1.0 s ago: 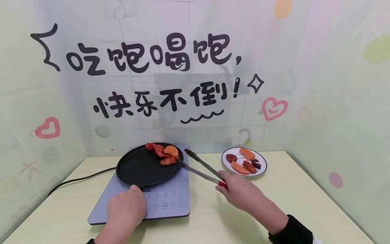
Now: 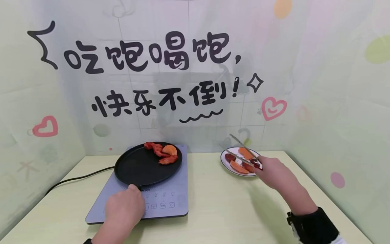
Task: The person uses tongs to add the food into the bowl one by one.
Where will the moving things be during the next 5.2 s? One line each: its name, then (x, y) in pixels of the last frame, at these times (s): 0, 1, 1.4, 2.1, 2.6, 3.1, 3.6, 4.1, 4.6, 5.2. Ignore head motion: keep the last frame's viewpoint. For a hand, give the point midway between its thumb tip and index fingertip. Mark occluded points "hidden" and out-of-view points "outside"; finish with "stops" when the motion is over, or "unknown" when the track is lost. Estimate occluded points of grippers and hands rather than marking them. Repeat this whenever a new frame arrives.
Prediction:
metal tongs with red handle: (249, 159) (259, 162) (259, 163) (262, 162) (265, 164) (259, 163) (261, 164) (259, 162) (242, 161) (221, 172)
orange ridged food slice: (246, 153) (246, 153) (246, 153) (245, 150) (245, 152) (244, 152) (242, 151) (240, 149) (218, 146) (185, 149)
right hand: (250, 170) (266, 173) (266, 176) (267, 176) (269, 175) (266, 175) (267, 176) (266, 174) (248, 174) (222, 181)

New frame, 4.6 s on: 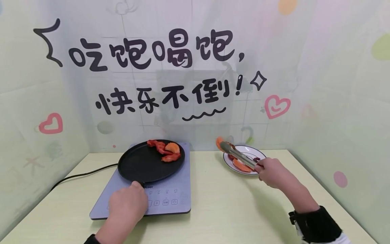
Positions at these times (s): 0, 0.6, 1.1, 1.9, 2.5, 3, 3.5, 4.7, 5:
metal tongs with red handle: (245, 159) (223, 170) (212, 175) (197, 178) (192, 180) (192, 182) (193, 180) (194, 181) (197, 178)
orange ridged food slice: (221, 144) (187, 146) (173, 152) (160, 155) (155, 159) (155, 162) (159, 168) stops
right hand: (251, 172) (225, 179) (212, 183) (196, 186) (191, 187) (190, 191) (192, 189) (193, 191) (197, 188)

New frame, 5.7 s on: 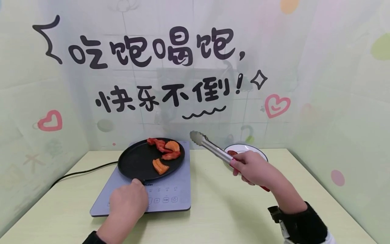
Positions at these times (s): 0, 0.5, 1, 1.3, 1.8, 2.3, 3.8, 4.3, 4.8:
metal tongs with red handle: (224, 156) (240, 146) (251, 153) (249, 158) (248, 161) (248, 160) (218, 155) (197, 158) (181, 157)
round dark red food piece: (232, 153) (232, 153) (232, 153) (232, 153) (232, 153) (237, 152) (202, 142) (175, 140) (162, 141)
right hand: (224, 168) (243, 163) (255, 167) (254, 171) (253, 172) (252, 171) (224, 170) (203, 174) (188, 172)

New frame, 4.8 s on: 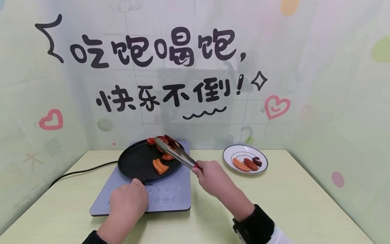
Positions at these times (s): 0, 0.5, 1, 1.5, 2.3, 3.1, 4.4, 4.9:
metal tongs with red handle: (182, 157) (171, 156) (170, 161) (178, 153) (259, 162) (262, 167) (265, 164) (266, 163)
round dark red food piece: (163, 140) (154, 143) (154, 151) (153, 154) stops
right hand: (188, 172) (177, 171) (176, 176) (184, 169) (268, 173) (270, 176) (272, 172) (273, 171)

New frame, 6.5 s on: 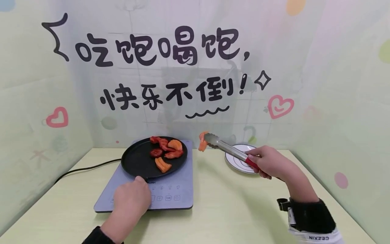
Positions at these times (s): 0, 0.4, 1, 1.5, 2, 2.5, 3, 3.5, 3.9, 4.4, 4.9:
metal tongs with red handle: (236, 153) (232, 154) (209, 151) (178, 146) (171, 152) (176, 149) (178, 149) (190, 156) (216, 169) (265, 159) (277, 167)
orange ridged food slice: (203, 141) (198, 142) (174, 139) (148, 136) (144, 144) (146, 146) (149, 149) stops
right hand: (241, 158) (236, 159) (210, 156) (179, 150) (172, 157) (178, 156) (180, 155) (192, 163) (221, 179) (271, 166) (285, 174)

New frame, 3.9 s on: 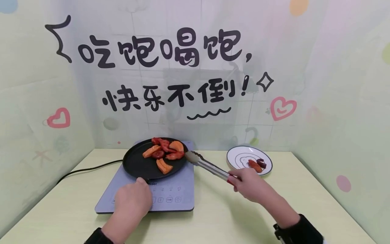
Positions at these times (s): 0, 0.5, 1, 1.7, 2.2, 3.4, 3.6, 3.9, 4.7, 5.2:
metal tongs with red handle: (217, 171) (267, 161) (279, 169) (279, 171) (280, 171) (276, 172) (273, 172) (270, 171) (268, 166) (256, 164)
reddish-brown chicken wing: (255, 166) (255, 166) (255, 166) (259, 163) (252, 164) (246, 163) (243, 164) (238, 164) (234, 156) (222, 153)
right hand: (223, 181) (272, 169) (287, 177) (286, 180) (288, 179) (282, 178) (279, 179) (277, 178) (272, 173) (261, 170)

